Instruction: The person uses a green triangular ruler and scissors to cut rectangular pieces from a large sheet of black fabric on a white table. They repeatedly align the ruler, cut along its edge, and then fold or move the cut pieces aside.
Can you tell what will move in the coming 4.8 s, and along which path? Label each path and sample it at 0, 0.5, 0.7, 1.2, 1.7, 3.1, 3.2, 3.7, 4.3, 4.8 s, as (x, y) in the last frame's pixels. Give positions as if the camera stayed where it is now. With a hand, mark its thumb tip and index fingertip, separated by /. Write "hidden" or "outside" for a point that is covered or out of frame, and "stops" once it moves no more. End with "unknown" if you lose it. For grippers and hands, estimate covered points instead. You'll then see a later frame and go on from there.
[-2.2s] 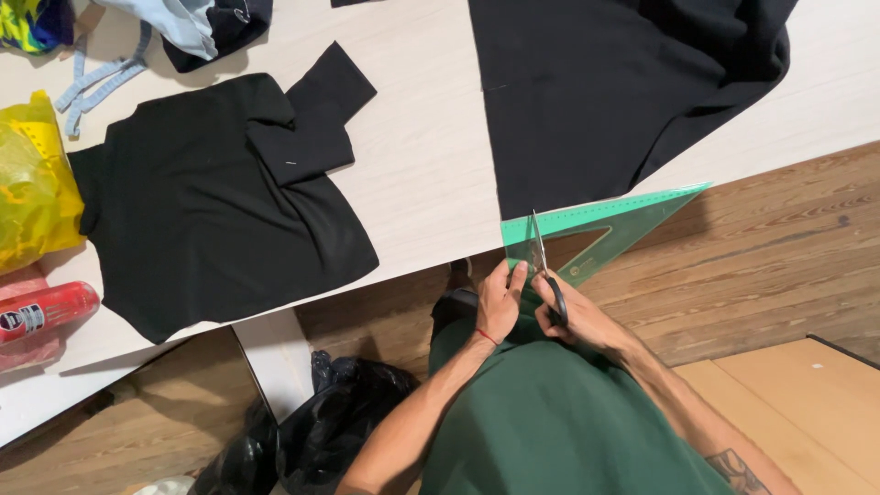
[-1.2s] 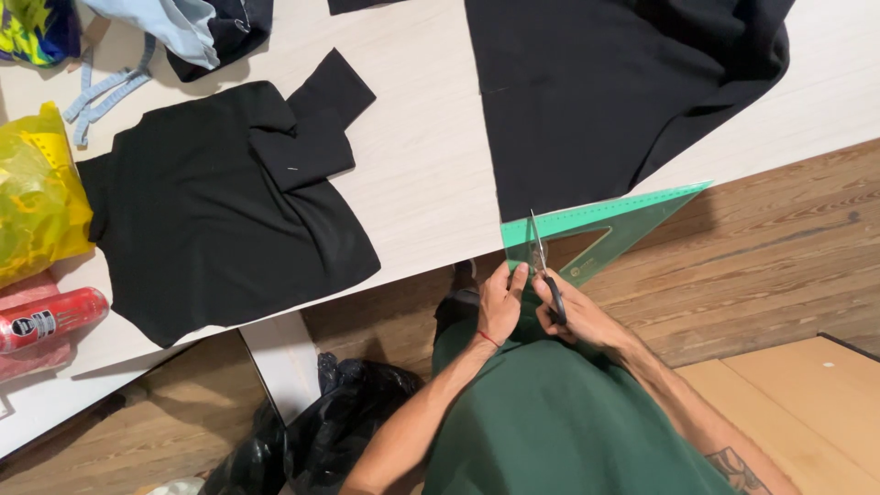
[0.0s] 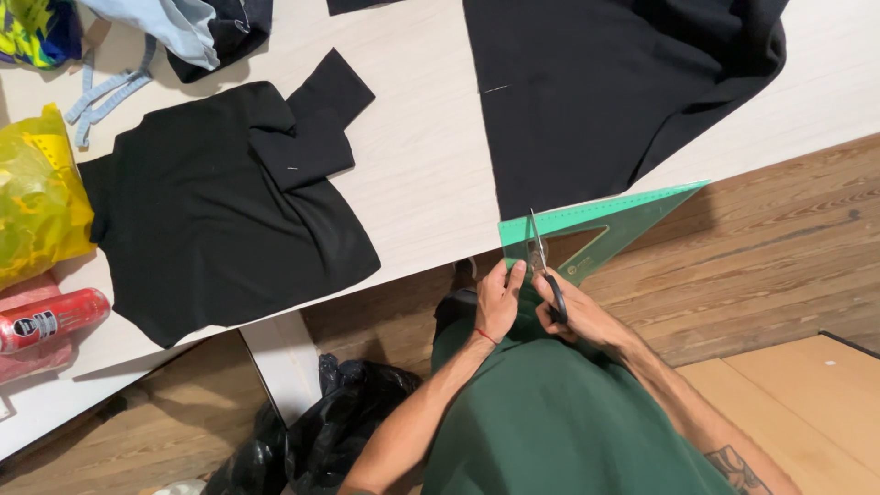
green triangular ruler: (572, 243) (572, 242) (572, 242) (572, 242) (522, 268) (286, 184) stops
black-handled scissors: (543, 269) (548, 272) (551, 273) (548, 268) (550, 270) (549, 272) (549, 271) (547, 258) (547, 253) (546, 248)
left hand: (519, 264)/(526, 272) (520, 264)/(523, 273) (519, 263)/(524, 274) (520, 263)/(526, 271) (487, 288)/(493, 293) (528, 221)/(533, 214) (530, 217)/(532, 211) (527, 211)/(527, 213) stops
right hand: (535, 277)/(527, 288) (540, 280)/(533, 294) (546, 282)/(540, 299) (540, 278)/(538, 295) (544, 282)/(532, 287) (543, 285)/(540, 299) (544, 284)/(539, 299) (542, 268)/(535, 283) (541, 264)/(536, 277) (540, 259)/(535, 273)

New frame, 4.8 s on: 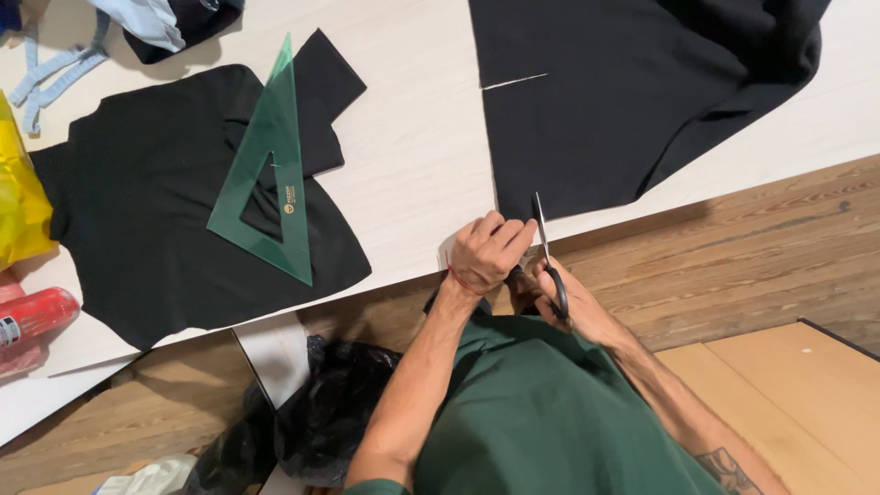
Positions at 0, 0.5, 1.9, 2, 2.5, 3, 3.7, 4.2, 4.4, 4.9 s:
black-handled scissors: (547, 258) (546, 254) (543, 233) (542, 231) (545, 229) (542, 226) (545, 218) (541, 211) (542, 210) (539, 196)
left hand: (527, 227)/(531, 224) (533, 227)/(531, 225) (528, 240)/(539, 226) (524, 244)/(536, 226) (520, 251)/(529, 233) (529, 255)/(533, 234) (529, 251)/(525, 237) (521, 249)/(525, 236) (517, 249)/(522, 237) (513, 246)/(519, 235)
right hand: (542, 271)/(535, 284) (540, 267)/(534, 280) (535, 239)/(521, 251) (534, 240)/(517, 247) (539, 239)/(521, 245) (535, 235)/(524, 250) (539, 225)/(518, 234) (536, 220)/(527, 242) (536, 220)/(528, 241) (531, 205)/(520, 225)

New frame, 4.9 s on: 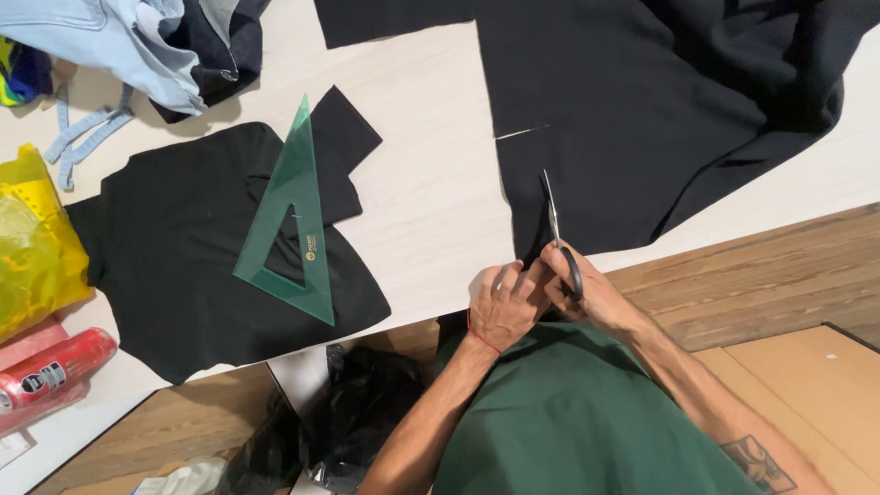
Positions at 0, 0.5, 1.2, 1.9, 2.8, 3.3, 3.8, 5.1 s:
black-handled scissors: (558, 238) (555, 231) (553, 211) (553, 187) (549, 175) (838, 206) hidden outside
narrow black fabric strip: hidden hidden (521, 199) (525, 198) (518, 197) (504, 228) stops
left hand: (534, 288)/(539, 276) (529, 293)/(537, 279) (539, 293)/(530, 295) (552, 288)/(543, 279) (552, 290)/(548, 275) (527, 305)/(518, 275) (512, 232)/(515, 202) (498, 179)/(486, 162)
right hand: (550, 248)/(540, 264) (548, 242)/(537, 253) (546, 224)/(535, 237) (548, 195)/(540, 219) (546, 180)/(539, 203) (795, 217)/(817, 191) unknown

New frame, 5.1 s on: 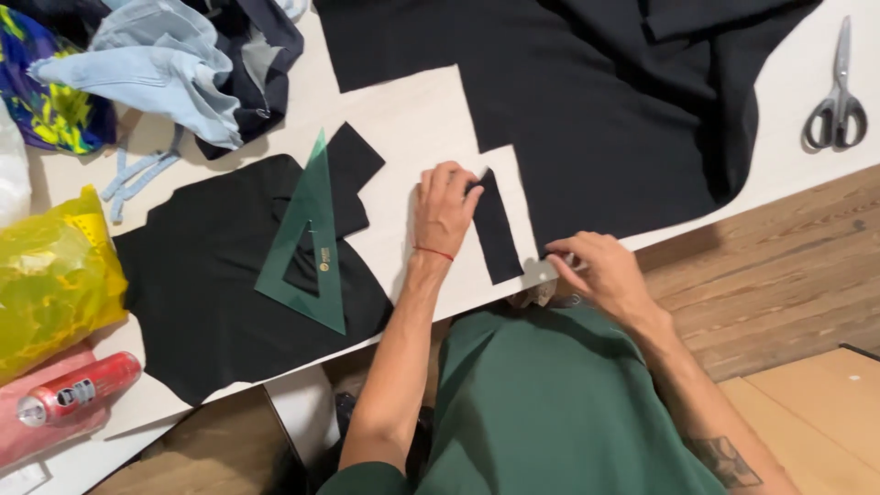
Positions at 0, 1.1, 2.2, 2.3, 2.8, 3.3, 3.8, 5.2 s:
black-handled scissors: (839, 94) (839, 94) (839, 94) (839, 94) (847, 107) outside (614, 319) (587, 287)
narrow black fabric strip: (496, 230) (547, 203) stops
left hand: (485, 189)/(474, 175) (565, 258)/(554, 265) (556, 265)/(542, 279) (562, 265)/(548, 275) (566, 250)/(576, 253) (568, 258)/(564, 257) (561, 265)/(566, 255) (577, 249)/(577, 247)
right hand: (554, 257)/(552, 246) (549, 150)/(550, 139) (552, 133)/(558, 115) (579, 120)/(590, 111) (833, 149)/(855, 131) (873, 173)/outside (623, 327)/(594, 343) (588, 302)/(581, 312)

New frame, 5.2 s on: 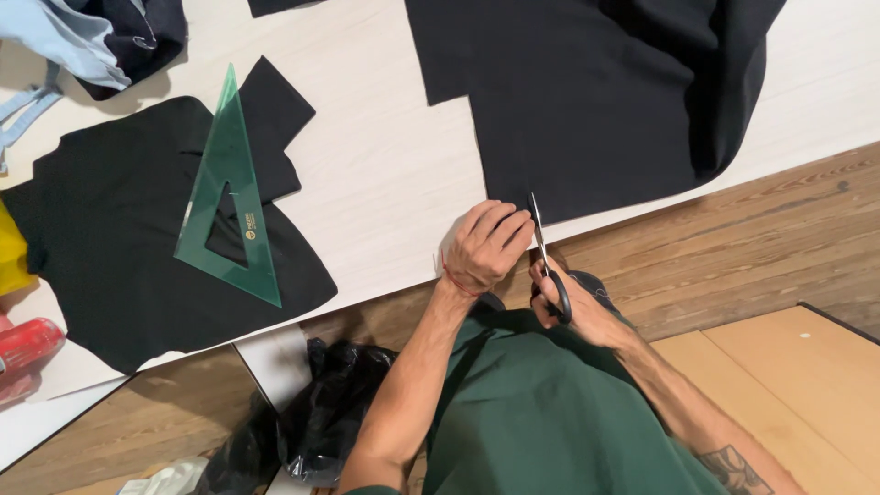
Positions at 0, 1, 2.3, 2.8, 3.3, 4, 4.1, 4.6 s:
black-handled scissors: (545, 261) (541, 252) (536, 225) (537, 217) (534, 215) (532, 209) (532, 203) (529, 193)
left hand: (530, 227)/(532, 222) (533, 235)/(531, 229) (528, 232)/(528, 196) (526, 234)/(526, 197) (515, 196)/(519, 144) (520, 197)/(504, 133) stops
right hand: (545, 278)/(538, 285) (538, 266)/(529, 276) (532, 237)/(520, 251) (533, 233)/(514, 237) (531, 234)/(515, 237) (528, 228)/(510, 228) (526, 224)/(511, 228) (524, 211)/(515, 223)

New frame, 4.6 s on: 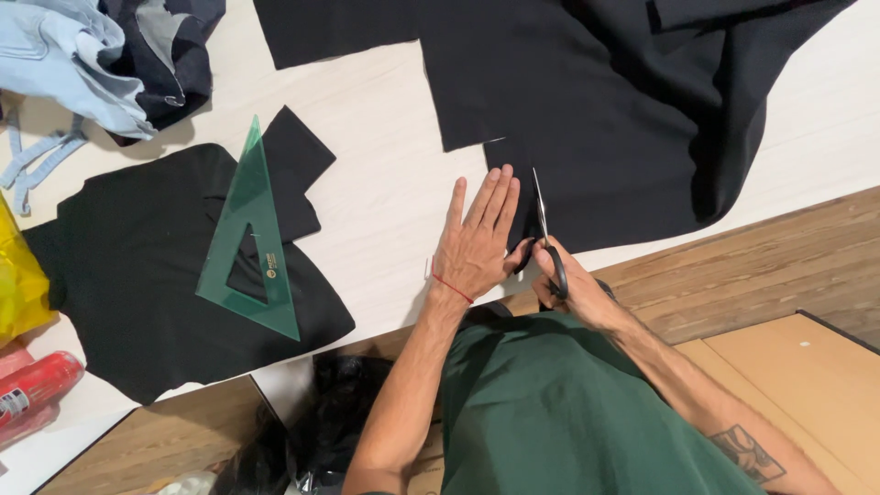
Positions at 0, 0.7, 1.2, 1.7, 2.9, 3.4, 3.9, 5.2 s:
black-handled scissors: (546, 237) (547, 225) (541, 217) (542, 209) (538, 184) (539, 173) (580, 168) (591, 147)
right hand: (539, 249)/(529, 259) (539, 236)/(528, 247) (533, 227)/(525, 242) (532, 220)/(524, 235) (531, 191)/(524, 208) (534, 180)/(528, 202) (583, 175)/(572, 195) (605, 167)/(627, 166)

